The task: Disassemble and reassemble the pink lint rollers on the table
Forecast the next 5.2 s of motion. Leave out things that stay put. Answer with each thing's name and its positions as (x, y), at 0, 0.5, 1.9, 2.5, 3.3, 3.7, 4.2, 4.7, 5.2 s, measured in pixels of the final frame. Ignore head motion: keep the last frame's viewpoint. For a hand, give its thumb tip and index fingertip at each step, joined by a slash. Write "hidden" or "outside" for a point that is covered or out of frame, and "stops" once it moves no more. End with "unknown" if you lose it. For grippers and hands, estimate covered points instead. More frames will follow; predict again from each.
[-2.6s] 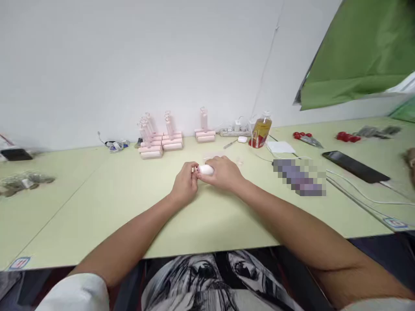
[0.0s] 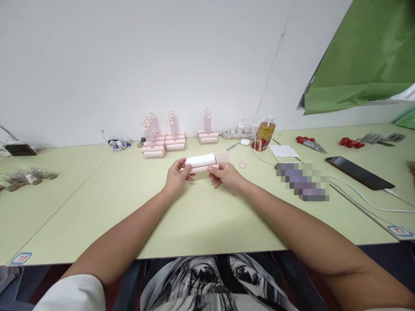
white adhesive roll: (200, 161) (204, 163) (186, 161) (187, 167) (186, 166) hidden hidden hidden hidden
pink roller head frame: (201, 169) (208, 172) (193, 165) (192, 174) (192, 174) hidden hidden hidden hidden
clear handle tube: hidden hidden (233, 171) (230, 168) (222, 170) (202, 173) (195, 174) (202, 173) (201, 174)
pink heart-shaped handle cap: (243, 164) (243, 164) (243, 164) (243, 164) (243, 164) (243, 164) (243, 160) (214, 169) (213, 170)
left hand: (193, 164)/(189, 160) (187, 159)/(188, 169) (195, 167)/(190, 163) (190, 172)/(186, 171) (190, 166)/(188, 162) (204, 176)/(203, 173) stops
right hand: (205, 169)/(209, 172) (212, 164)/(213, 167) (233, 155)/(230, 156) (233, 174)/(233, 166) (226, 175)/(224, 171) (206, 178)/(202, 174) (244, 165)/(244, 166) (214, 167)/(219, 169) (212, 172)/(218, 172)

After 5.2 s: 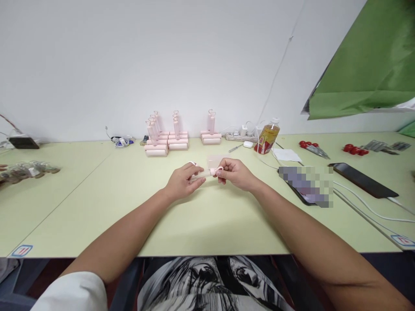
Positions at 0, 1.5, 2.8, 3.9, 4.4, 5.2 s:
clear handle tube: (204, 175) (202, 182) (203, 183) (204, 183) (211, 173) (207, 180)
pink heart-shaped handle cap: (217, 171) (211, 182) (211, 183) (212, 183) (226, 172) hidden
left hand: (204, 179)/(204, 172) (205, 186)/(196, 188) (206, 187)/(195, 191) (208, 188)/(204, 183) (201, 178)/(200, 172) (194, 176)/(184, 167)
right hand: (214, 173)/(220, 173) (211, 184)/(214, 186) (212, 185)/(216, 190) (212, 182)/(219, 189) (224, 169)/(228, 178) (213, 185)/(211, 180)

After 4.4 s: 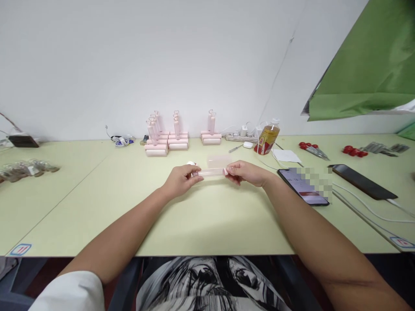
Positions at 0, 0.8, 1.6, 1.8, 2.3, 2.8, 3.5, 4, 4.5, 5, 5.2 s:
white adhesive roll: (191, 163) (189, 168) (192, 163) (192, 163) (194, 165) (194, 164) (202, 151) (197, 152) (208, 162) stops
pink roller head frame: (195, 170) (194, 172) (196, 170) (196, 170) (198, 171) (198, 170) (205, 159) (195, 159) (203, 169) stops
clear handle tube: (211, 173) (207, 180) (206, 175) (206, 175) (207, 177) (208, 176) (212, 167) (190, 177) (193, 183) stops
pink heart-shaped handle cap: (226, 172) hidden hidden hidden (218, 179) (219, 179) (201, 187) (187, 193) (183, 198) stops
left hand: (202, 178)/(200, 172) (194, 175)/(184, 167) (194, 168)/(193, 171) (194, 168)/(192, 171) (197, 171)/(195, 172) (197, 171)/(195, 172) (190, 160)/(200, 162) (195, 163)/(196, 167) (204, 175)/(202, 181) stops
right hand: (225, 169)/(228, 178) (213, 185)/(211, 180) (211, 180)/(210, 176) (210, 180)/(210, 177) (210, 181)/(210, 182) (209, 180)/(210, 182) (210, 169)/(209, 169) (222, 164)/(219, 155) (222, 170)/(223, 162) (224, 159)/(223, 157) (221, 162)/(218, 157)

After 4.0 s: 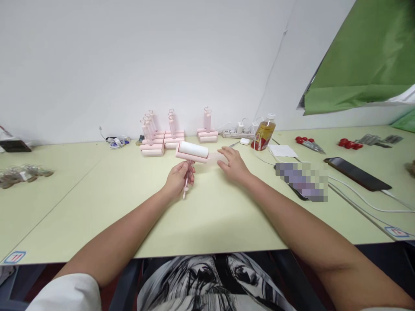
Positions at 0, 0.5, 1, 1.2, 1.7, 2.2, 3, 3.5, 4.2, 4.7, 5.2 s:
white adhesive roll: (193, 150) (205, 160) (205, 161) (205, 162) (205, 162) (206, 162) (205, 162) hidden hidden hidden hidden
pink roller head frame: (191, 158) (200, 167) (200, 168) (201, 169) (201, 170) (201, 169) (200, 169) (208, 163) (197, 164) (207, 139) (210, 138)
clear handle tube: (187, 176) (190, 182) (191, 182) (192, 182) (191, 184) (194, 177) (189, 187) (197, 166) (193, 153) (206, 130) (209, 128)
pink heart-shaped handle cap: (185, 193) (181, 197) (180, 198) (179, 199) (179, 199) (179, 198) (179, 198) (189, 169) (189, 140) hidden hidden
translucent pink roller cover: (216, 158) (221, 161) (212, 153) (210, 155) (208, 158) (210, 157) (207, 162) (212, 163) (196, 171) (206, 145) (210, 143)
left hand: (191, 162)/(193, 166) (201, 173)/(199, 179) (201, 175)/(199, 178) (201, 175)/(199, 179) (202, 175)/(199, 182) (203, 177)/(202, 177) (203, 174)/(201, 176) (201, 176)/(200, 162) (195, 153)/(195, 153) (209, 130)/(207, 129) (211, 128)/(210, 127)
right hand: (219, 162)/(216, 152) (219, 168)/(220, 160) (220, 157)/(220, 154) (218, 160)/(215, 155) (216, 165)/(212, 157) (220, 167)/(215, 153) (210, 174)/(206, 160) (217, 159)/(216, 164) (216, 159)/(215, 160) (213, 163)/(212, 160) (210, 166)/(209, 162)

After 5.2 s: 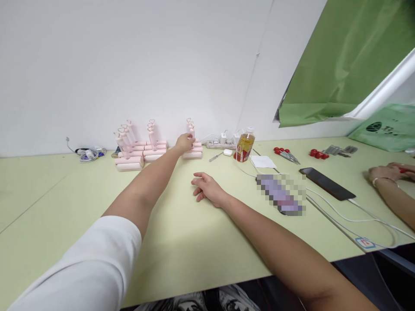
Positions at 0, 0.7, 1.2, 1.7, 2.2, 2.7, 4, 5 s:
pink lint roller frame with handle: (154, 152) (157, 152) (195, 166) (186, 171) (187, 170) (189, 170) (172, 178) (190, 184)
translucent pink roller cover: (154, 158) (156, 159) (205, 171) (195, 174) (195, 171) (197, 172) (203, 176) (201, 175)
left hand: (195, 140)/(194, 138) (154, 131)/(151, 132) (158, 139)/(157, 150) (146, 158)/(146, 166) (151, 164)/(150, 173) (150, 164)/(153, 174) (163, 182)/(167, 178) (189, 197)/(187, 193)
right hand: (194, 180)/(193, 175) (193, 182)/(193, 175) (192, 178)/(191, 176) (195, 178)/(194, 192) (194, 179)/(198, 184) (196, 178)/(197, 177) (210, 179)/(209, 167) (194, 180)/(195, 181)

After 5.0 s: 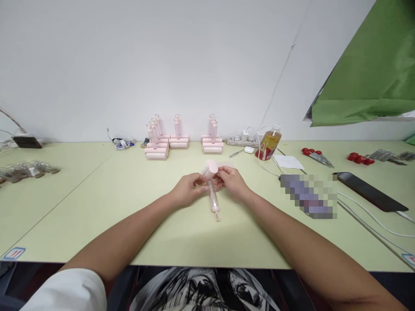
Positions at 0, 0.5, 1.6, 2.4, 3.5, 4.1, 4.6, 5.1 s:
pink lint roller frame with handle: (209, 176) (205, 176) (204, 191) (204, 190) (201, 191) stops
white adhesive roll: hidden hidden (203, 180) (202, 178) (208, 174) (208, 172) (215, 174) (214, 178)
round pink end cap: hidden hidden hidden hidden (192, 172) (192, 173) (194, 174) (195, 182)
left hand: (209, 188)/(206, 185) (201, 179)/(200, 180) (203, 185)/(202, 183) (204, 184)/(203, 177) (198, 179)/(191, 171) (198, 175)/(191, 170) (197, 173)/(195, 173) (193, 178)/(194, 180)
right hand: (214, 173)/(214, 174) (207, 183)/(206, 175) (211, 184)/(217, 178) (210, 180)/(211, 169) (219, 175)/(216, 169) (222, 174)/(218, 166) (224, 178)/(220, 176) (228, 181)/(222, 181)

